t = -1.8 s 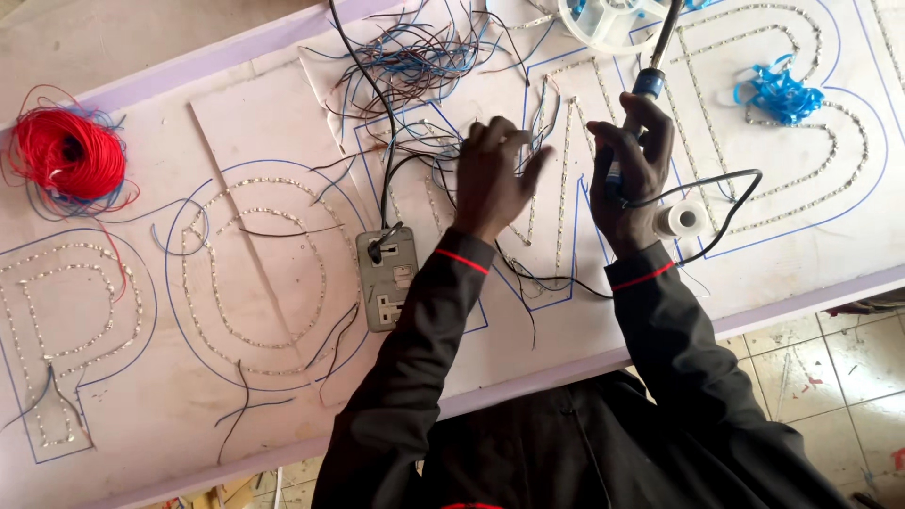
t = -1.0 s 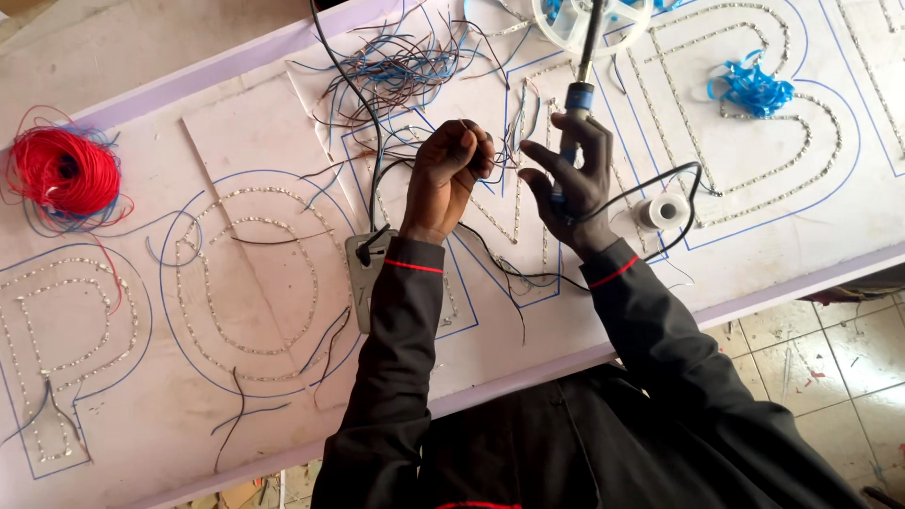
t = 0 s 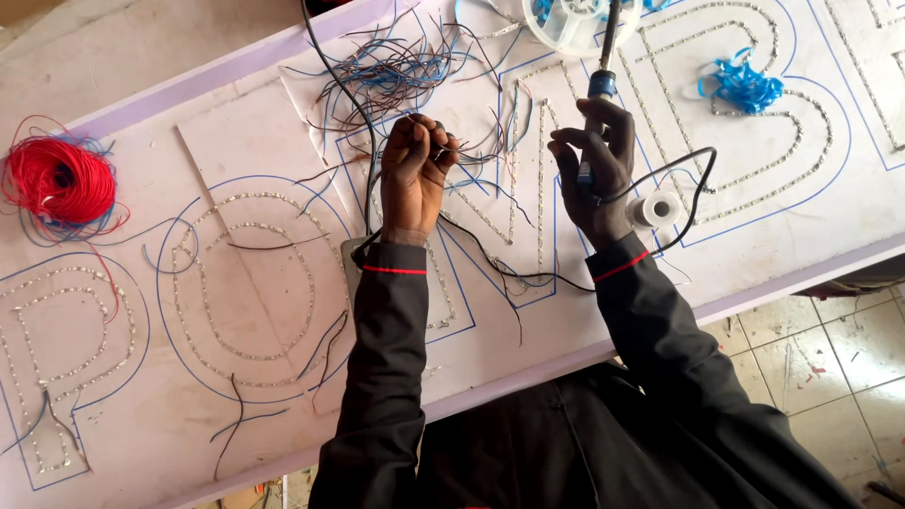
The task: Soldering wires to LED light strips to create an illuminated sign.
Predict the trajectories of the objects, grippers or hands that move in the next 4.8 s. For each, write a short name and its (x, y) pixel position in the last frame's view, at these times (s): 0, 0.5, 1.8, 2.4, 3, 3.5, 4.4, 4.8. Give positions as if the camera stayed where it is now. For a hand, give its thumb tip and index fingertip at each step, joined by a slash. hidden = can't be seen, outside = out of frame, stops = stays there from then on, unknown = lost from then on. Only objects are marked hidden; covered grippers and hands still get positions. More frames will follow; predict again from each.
blue-handled soldering iron: (601, 89) (602, 90) (615, 86) (605, 88) (602, 85) (586, 90) (582, 96) (580, 96)
thin dark red wire piece: (470, 150) (472, 158) (504, 130) (476, 129) (485, 137) (501, 155) hidden hidden
left hand: (419, 127)/(427, 124) (427, 141)/(433, 142) (506, 118)/(508, 118) (455, 105)/(453, 99) (485, 140)/(469, 138) (497, 162)/(497, 155) (479, 155)/(488, 115) (490, 165)/(484, 131)
right hand: (555, 140)/(556, 134) (555, 138)/(557, 133) (571, 129)/(566, 126) (561, 134)/(559, 130) (552, 137)/(556, 129) (538, 142)/(543, 132) stops

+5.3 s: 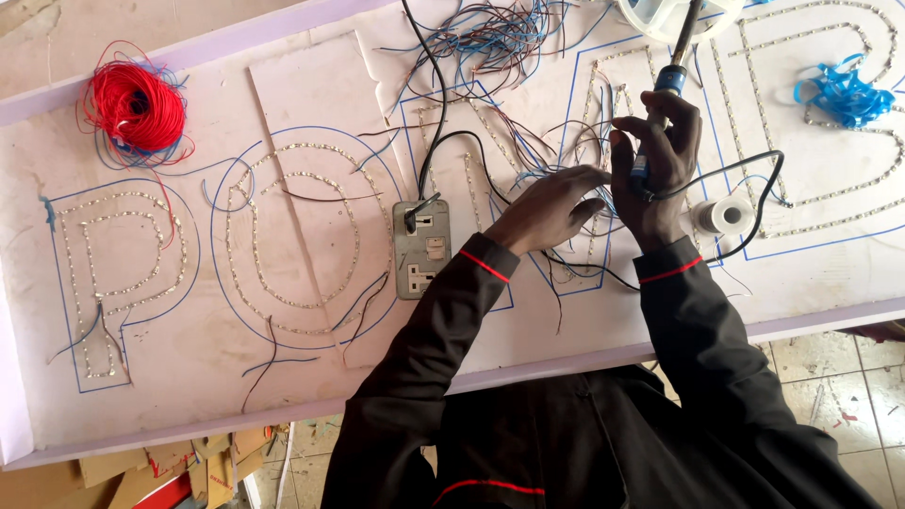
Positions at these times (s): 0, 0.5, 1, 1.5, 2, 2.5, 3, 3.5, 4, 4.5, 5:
blue-handled soldering iron: (670, 82) (679, 80) (694, 80) (669, 82) (660, 84) (648, 87) (644, 91) (643, 92) (651, 90) (686, 80) (654, 91)
short blue and brown wire pair: hidden hidden hidden (567, 146) (577, 141) (586, 144) (583, 140) (589, 143) (594, 143) (596, 143) (580, 147)
loose bunch of blue and brown wire pieces: (563, 163) (578, 187) stops
left hand: (604, 204)/(616, 181) (527, 154)/(537, 149) (517, 160)/(534, 161) (545, 148)/(552, 155) (563, 149)/(574, 148) (570, 152)/(578, 152) (574, 151)/(577, 150) (571, 147)/(568, 152) (576, 148)/(578, 147) (575, 150)/(576, 158) (559, 144)/(562, 151)
right hand: (619, 129)/(615, 124) (631, 126)/(622, 123) (641, 122)/(634, 121) (619, 128)/(608, 128) (605, 135)/(601, 122) (596, 143)/(596, 143) (593, 145)/(596, 146) (602, 146)/(600, 151) (609, 145)/(609, 146) (647, 127)/(632, 120) (629, 134)/(619, 115)

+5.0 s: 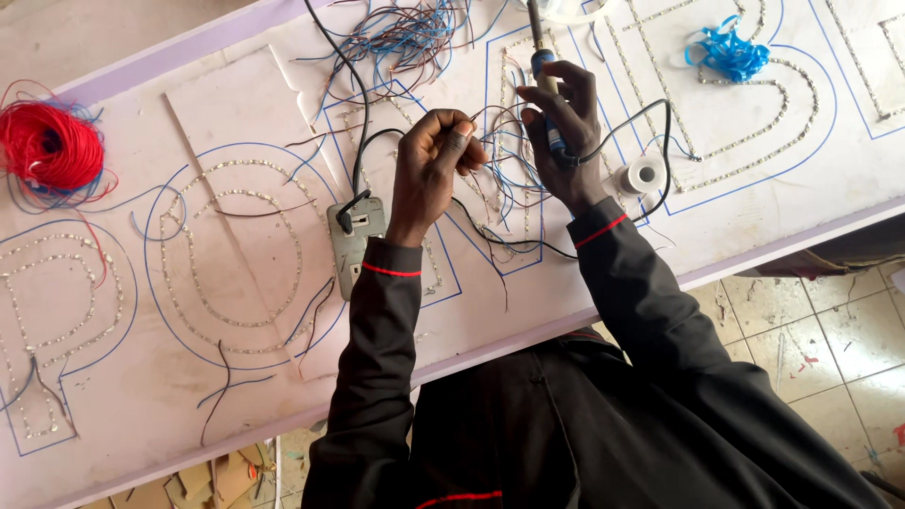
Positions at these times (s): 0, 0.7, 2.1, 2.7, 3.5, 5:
blue-handled soldering iron: (543, 66) (531, 72) (528, 79) (595, 58) (781, 25) (844, 66)
short blue and brown wire pair: (488, 127) (487, 132) (504, 144) (552, 146) hidden hidden
left hand: (467, 127)/(473, 134) (471, 132)/(476, 139) (506, 157)/(505, 156) (556, 156)/(549, 157) (711, 138)/(724, 138) (691, 159)/(691, 159)
right hand: (528, 109)/(518, 93) (517, 117)/(507, 110) (518, 115)/(511, 112) (584, 88)/(578, 86) (775, 49)/(767, 49) outside/(892, 54)

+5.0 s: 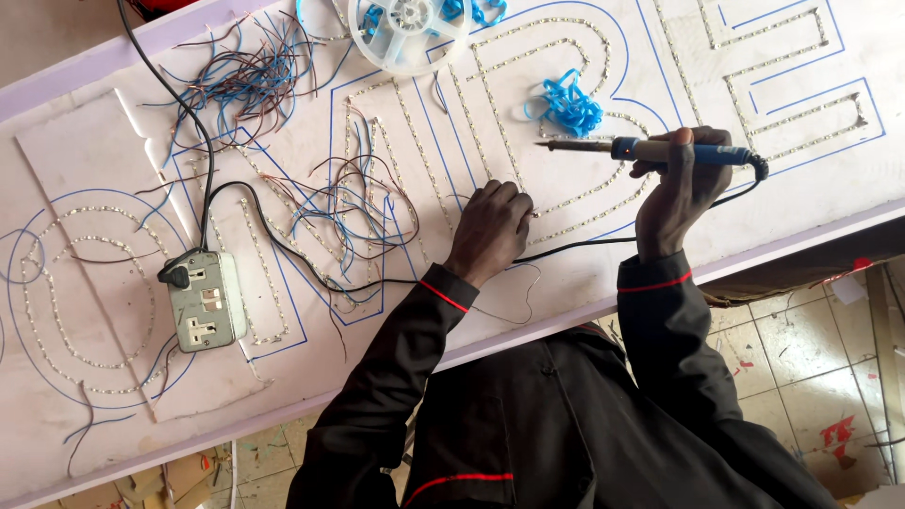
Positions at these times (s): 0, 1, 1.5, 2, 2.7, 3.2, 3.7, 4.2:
blue-handled soldering iron: (629, 148) (624, 205) stops
right hand: (687, 128)/(676, 138) (673, 176)/(668, 190) (666, 181)/(662, 192) stops

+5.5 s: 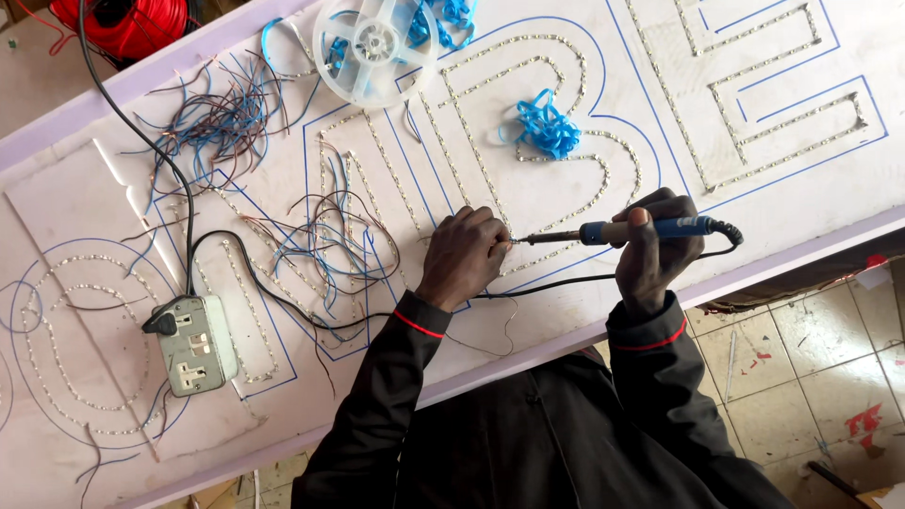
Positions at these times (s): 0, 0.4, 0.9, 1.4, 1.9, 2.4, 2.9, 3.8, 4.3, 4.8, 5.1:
blue-handled soldering iron: (597, 233) (605, 229) (606, 226) (626, 192) (637, 190) (625, 184) (619, 189) (509, 202) (446, 222) (437, 219) (372, 203)
small white solder spool: hidden hidden hidden hidden hidden hidden hidden (417, 277) (420, 269) (382, 263) (358, 259)
short blue and brown wire pair: hidden hidden (511, 238) (511, 236) (512, 238) (513, 235) (510, 236) (430, 240) stops
left hand: (505, 246)/(501, 247) (501, 245)/(501, 248) (501, 241)/(499, 245) (496, 238)/(498, 244) (502, 239)/(499, 242) (500, 239)/(499, 240) (498, 241)/(504, 233) (302, 273)/(306, 255) (327, 312)/(331, 296) (325, 315)/(328, 299) (323, 316)/(324, 296)
right hand: (642, 208)/(640, 218) (662, 208)/(657, 218) (661, 204)/(658, 214) (695, 175)/(678, 194) (696, 167)/(692, 177) (686, 165)/(676, 176) (678, 170)/(668, 183) (525, 230)/(534, 228) (394, 270)/(409, 243) (398, 265)/(406, 255) (326, 249)/(344, 243)

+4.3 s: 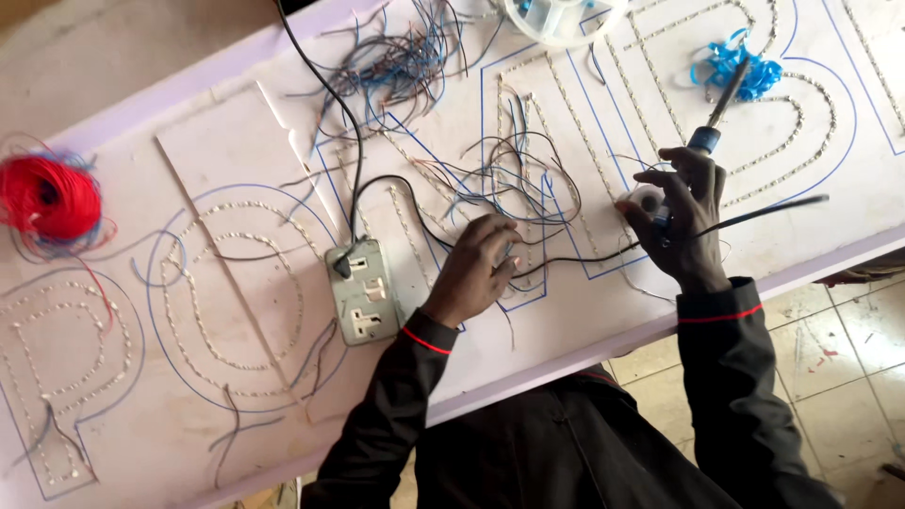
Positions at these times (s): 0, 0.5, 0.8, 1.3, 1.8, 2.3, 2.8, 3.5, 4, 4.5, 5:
blue-handled soldering iron: (703, 143) (684, 143) (660, 109) (595, 95) (591, 95) (592, 97) (574, 100) (578, 103) (591, 97) (624, 90) (611, 91)
small white solder spool: (648, 201) (624, 189) (608, 181) hidden hidden hidden hidden hidden (540, 170) (557, 160) (564, 156)
left hand: (516, 258)/(523, 240) (520, 259)/(522, 243) (515, 261)/(518, 240) (513, 255)/(515, 242) (524, 225)/(526, 217) (537, 185)/(536, 183) (520, 175)/(526, 174) (524, 177)/(527, 175) (525, 179)/(529, 179) (528, 182)/(532, 182) (515, 176)/(522, 180)
right hand: (618, 203)/(640, 173) (616, 200)/(628, 188) (571, 172)/(597, 163) (526, 152)/(544, 127) (532, 151)/(541, 128) (533, 152)/(545, 132) (532, 161)/(526, 156) (535, 159)/(533, 163) (539, 151)/(542, 158) (558, 135)/(563, 143) (533, 161)/(559, 136)

